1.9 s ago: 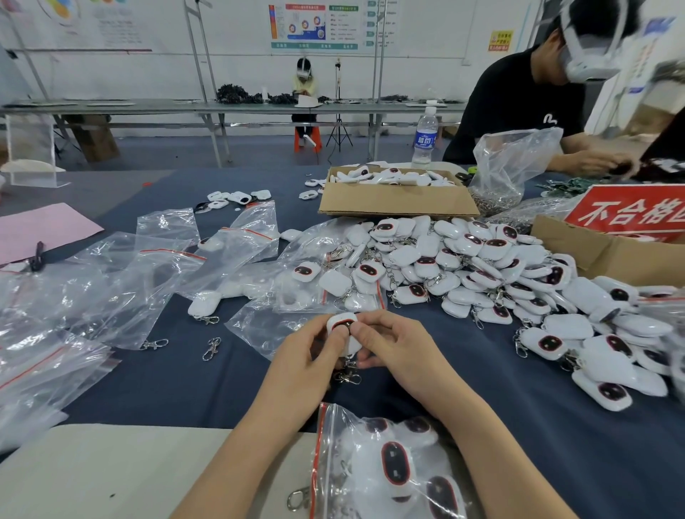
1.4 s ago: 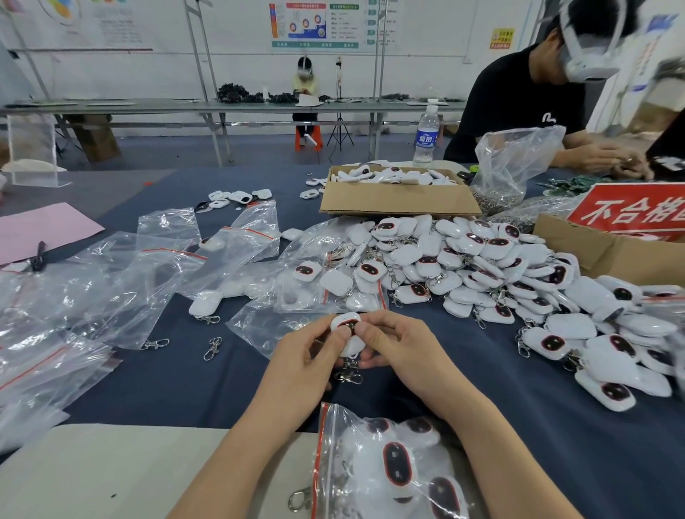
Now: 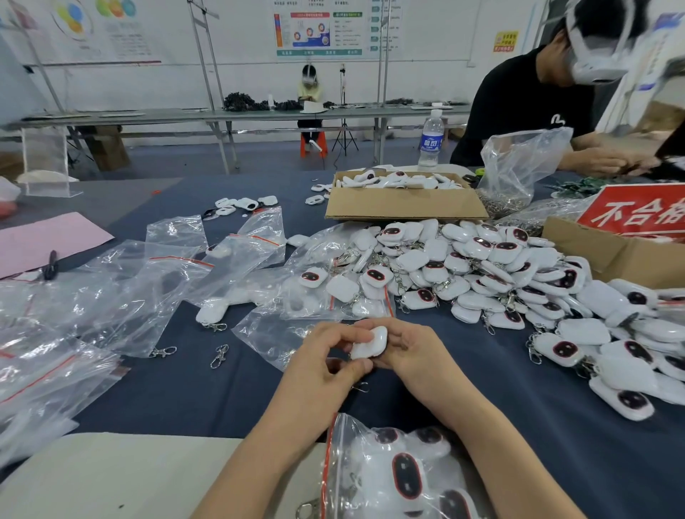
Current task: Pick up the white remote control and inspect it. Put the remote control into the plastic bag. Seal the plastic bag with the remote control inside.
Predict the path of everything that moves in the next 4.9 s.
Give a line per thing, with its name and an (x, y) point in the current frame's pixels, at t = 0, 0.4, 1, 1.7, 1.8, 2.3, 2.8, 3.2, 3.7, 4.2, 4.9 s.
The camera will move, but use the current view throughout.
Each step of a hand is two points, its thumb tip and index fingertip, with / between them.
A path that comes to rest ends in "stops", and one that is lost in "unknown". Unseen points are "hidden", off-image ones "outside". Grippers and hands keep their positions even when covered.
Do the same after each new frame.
white keychain remote control: (369, 344) (346, 334) (329, 317) (327, 485) (330, 496) (357, 518) outside outside outside outside outside
clear zip bag filled with remotes: (398, 476) (398, 476) (398, 476) (406, 495) (407, 499) (408, 490) (416, 490) (407, 486) (405, 492) (430, 478) (427, 463)
left hand: (368, 362)/(372, 338) (338, 331)/(366, 319) (311, 316)/(315, 307) (306, 461)/(316, 442) (309, 472)/(324, 467) (330, 482)/(339, 488) (321, 453)/(332, 464) (293, 409)/(316, 433) (288, 374)/(312, 383) (340, 505)/(344, 488) (299, 307)/(324, 341)
right hand: (368, 351)/(353, 331) (345, 354)/(345, 339) (352, 328)/(346, 335) (326, 416)/(329, 429) (329, 418)/(342, 441) (333, 407)/(344, 425) (334, 393)/(343, 414) (331, 400)/(344, 416) (327, 411)/(387, 427) (370, 375)/(381, 407) (503, 302)/(485, 332)

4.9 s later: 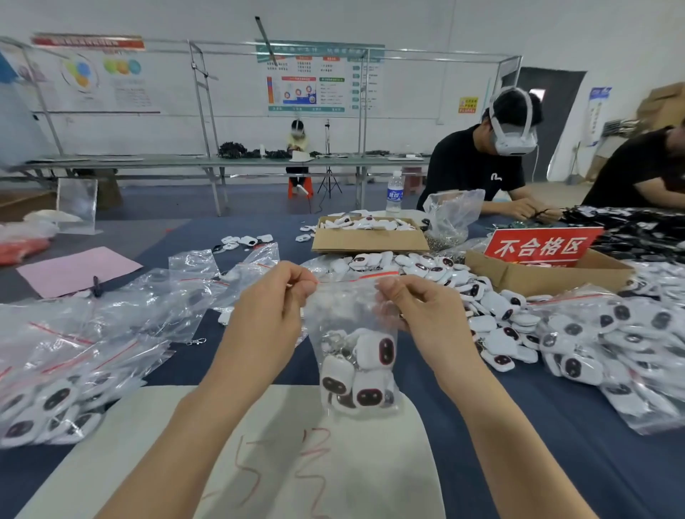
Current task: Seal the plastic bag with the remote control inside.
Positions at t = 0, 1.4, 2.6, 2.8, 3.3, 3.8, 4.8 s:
white keychain remote control: (369, 390) (349, 417) stops
clear zip bag filled with remotes: (355, 348) (344, 402) (345, 408) (345, 407) (344, 408) stops
left hand: (301, 282)/(312, 291) (315, 341)/(325, 350) (324, 342)/(328, 352) (327, 343)/(332, 349) (331, 345)/(337, 349) (334, 344)/(341, 350) (336, 344)/(343, 347)
right hand: (382, 277)/(375, 288) (358, 333)/(349, 344) (355, 335)/(346, 347) (356, 334)/(346, 348) (345, 339)/(338, 355) (340, 343)/(332, 356) (341, 345)/(335, 354)

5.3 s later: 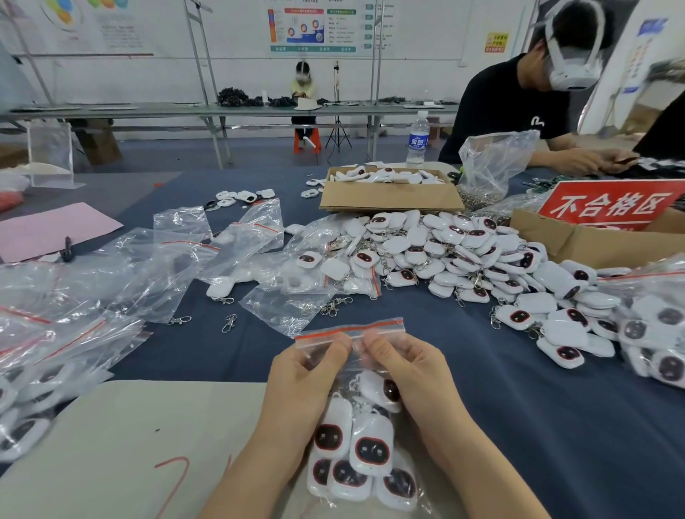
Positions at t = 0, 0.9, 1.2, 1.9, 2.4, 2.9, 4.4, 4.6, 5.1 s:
clear zip bag filled with remotes: (361, 417) (360, 416) (359, 416) (359, 413) (358, 411) (365, 376) (383, 320) (421, 320) (657, 238)
left hand: (348, 335)/(359, 341) (348, 332)/(360, 345) (345, 331)/(355, 345) (343, 330)/(352, 353) (345, 332)/(350, 347) (364, 307)/(375, 302) (355, 361)/(345, 319) (467, 397)/(458, 366) outside
right hand: (364, 334)/(356, 350) (371, 333)/(363, 345) (376, 329)/(363, 344) (387, 328)/(377, 336) (387, 325)/(368, 341) (370, 294)/(364, 306) (445, 245)/(439, 258) (505, 226)/(493, 250) outside

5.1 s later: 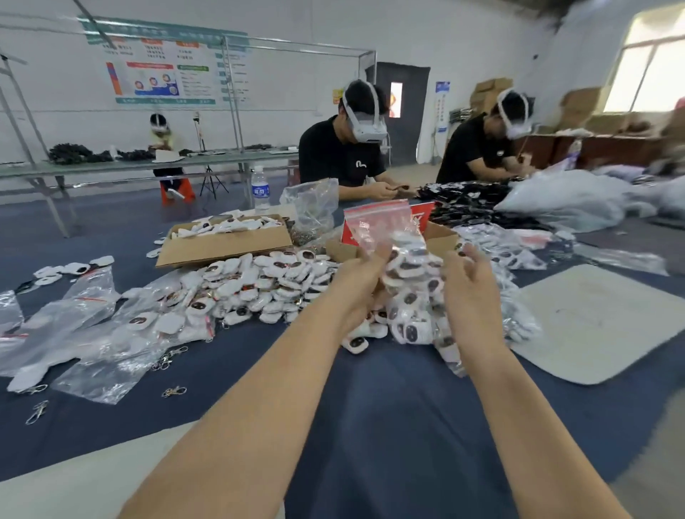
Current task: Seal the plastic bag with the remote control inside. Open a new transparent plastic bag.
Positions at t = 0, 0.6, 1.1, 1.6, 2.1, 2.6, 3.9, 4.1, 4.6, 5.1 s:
clear zip bag filled with remotes: (394, 248) (429, 267) stops
empty clear zip bag: (105, 375) (105, 375) (105, 375) (105, 375) (82, 371) (81, 343) (293, 360) (297, 395) (276, 432) (276, 432)
left hand: (392, 246)/(397, 265) (204, 352)/(221, 355) outside/(20, 450) (85, 392)/(97, 375) (51, 393)/(69, 394) outside (202, 383)/(221, 385) (213, 383)/(215, 428) (129, 449)/(157, 466) (140, 363)/(135, 349)
right hand: (452, 250)/(464, 238) (199, 344)/(193, 321) (44, 440)/(21, 444) (114, 399)/(93, 379) (114, 399)/(100, 378) (158, 343)/(137, 360) (185, 360)/(201, 360) (178, 357)/(213, 395) (218, 352)/(218, 364) (252, 315)/(250, 289)

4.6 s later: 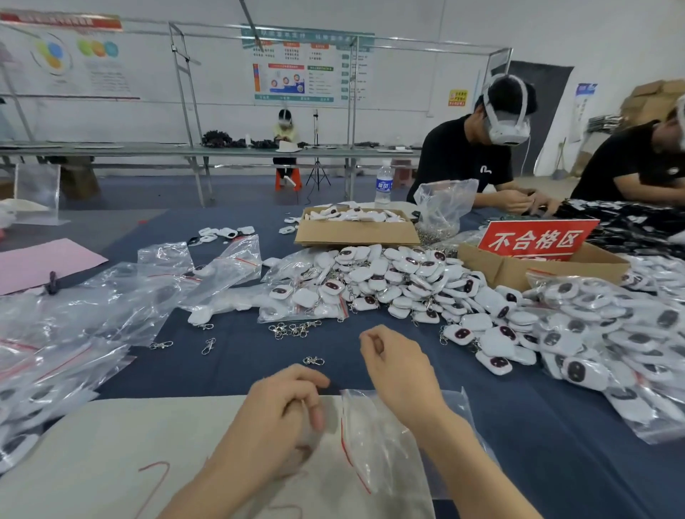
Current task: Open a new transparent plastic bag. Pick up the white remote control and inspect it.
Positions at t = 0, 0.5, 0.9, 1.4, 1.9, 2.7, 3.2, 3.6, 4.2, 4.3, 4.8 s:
white keychain remote control: hidden hidden hidden (344, 306) (335, 330) (337, 331) (338, 332) (338, 331) (338, 326) (334, 324) (341, 331)
left hand: (289, 404)/(319, 430) (289, 326)/(290, 313) (291, 321)/(294, 314) (314, 311)/(326, 309) (328, 323)/(338, 323) (331, 325)/(343, 321) (331, 326)/(345, 322) (340, 337)/(344, 322) (339, 331)/(338, 322) (331, 328)/(334, 323) (339, 335)/(340, 329)
right hand: (367, 336)/(363, 347) (384, 306)/(383, 280) (387, 302)/(385, 289) (352, 292)/(347, 290) (341, 327)/(337, 317) (343, 325)/(338, 317) (343, 324)/(339, 314) (345, 326)/(340, 318) (347, 326)/(343, 314) (339, 326)/(338, 307) (341, 333)/(336, 321)

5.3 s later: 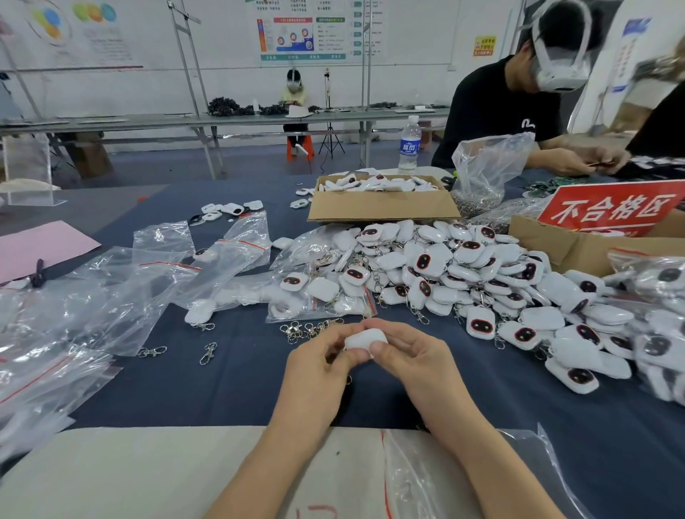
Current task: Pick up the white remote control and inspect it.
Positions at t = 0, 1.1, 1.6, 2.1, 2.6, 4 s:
left hand: (361, 350)/(372, 329) (360, 333)/(380, 327) (355, 327)/(376, 325) (362, 336)/(377, 333) (354, 333)/(370, 332) (364, 341)/(391, 326)
right hand: (372, 344)/(364, 323) (368, 341)/(368, 335) (369, 338)/(376, 326) (375, 336)/(374, 329) (371, 335)/(366, 332) (376, 338)/(377, 339)

